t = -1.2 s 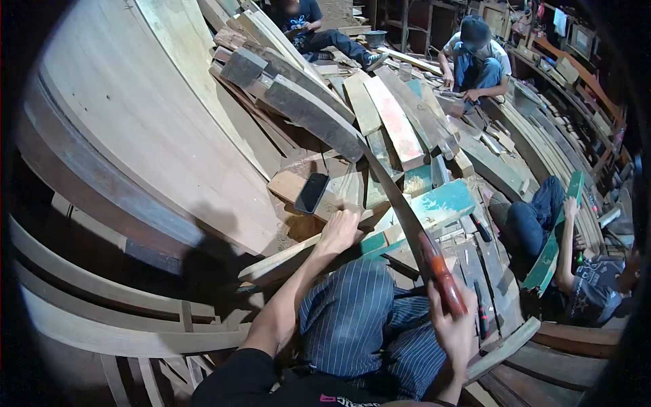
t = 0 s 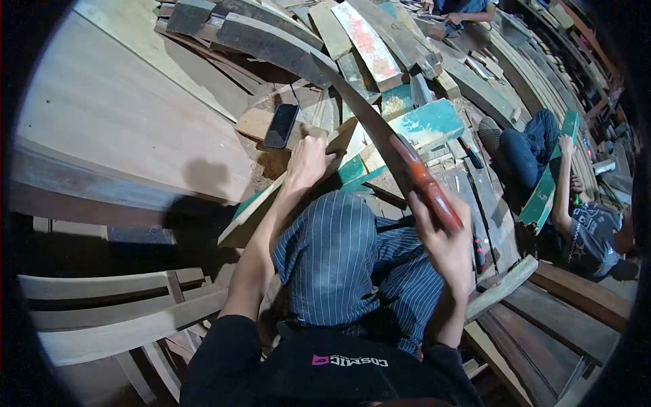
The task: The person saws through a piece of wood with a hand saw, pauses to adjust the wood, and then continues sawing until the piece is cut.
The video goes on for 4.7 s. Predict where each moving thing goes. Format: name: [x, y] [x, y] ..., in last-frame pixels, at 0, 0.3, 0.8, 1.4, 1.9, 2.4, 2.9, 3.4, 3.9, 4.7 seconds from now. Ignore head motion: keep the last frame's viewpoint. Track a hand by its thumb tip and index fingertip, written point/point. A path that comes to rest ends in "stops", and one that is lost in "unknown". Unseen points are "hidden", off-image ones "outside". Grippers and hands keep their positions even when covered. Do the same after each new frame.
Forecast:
hand saw with red-brown handle: [392, 148] [443, 205] [377, 143] [402, 167] [389, 155] [394, 166] [424, 190] [367, 126] [432, 193] [420, 182]
left hand: [333, 154]/[324, 136] [331, 154]/[324, 135] [327, 158]/[324, 151] [328, 158]/[324, 148] [331, 161]/[322, 150] [330, 162]/[324, 149] [331, 157]/[326, 139] [326, 159]/[326, 152] [332, 157]/[327, 143] [334, 159]/[325, 144]
right hand: [414, 201]/[420, 190] [475, 288]/[485, 279] [393, 196]/[398, 180] [435, 248]/[443, 233] [412, 217]/[418, 212] [411, 227]/[416, 215] [453, 261]/[461, 247] [381, 172]/[389, 165] [475, 280]/[482, 263] [463, 265]/[476, 256]

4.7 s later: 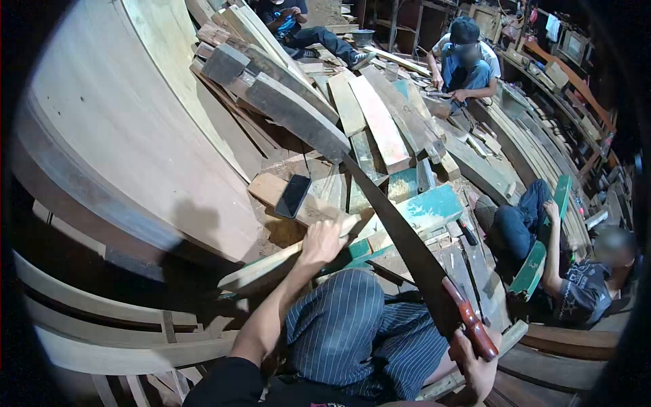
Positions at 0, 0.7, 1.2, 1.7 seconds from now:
hand saw with red-brown handle: [422, 265] [405, 266] [406, 259] [404, 237]
right hand: [456, 334]/[467, 325] [415, 326]/[430, 315] [425, 323]/[434, 325] [426, 289]/[437, 294]

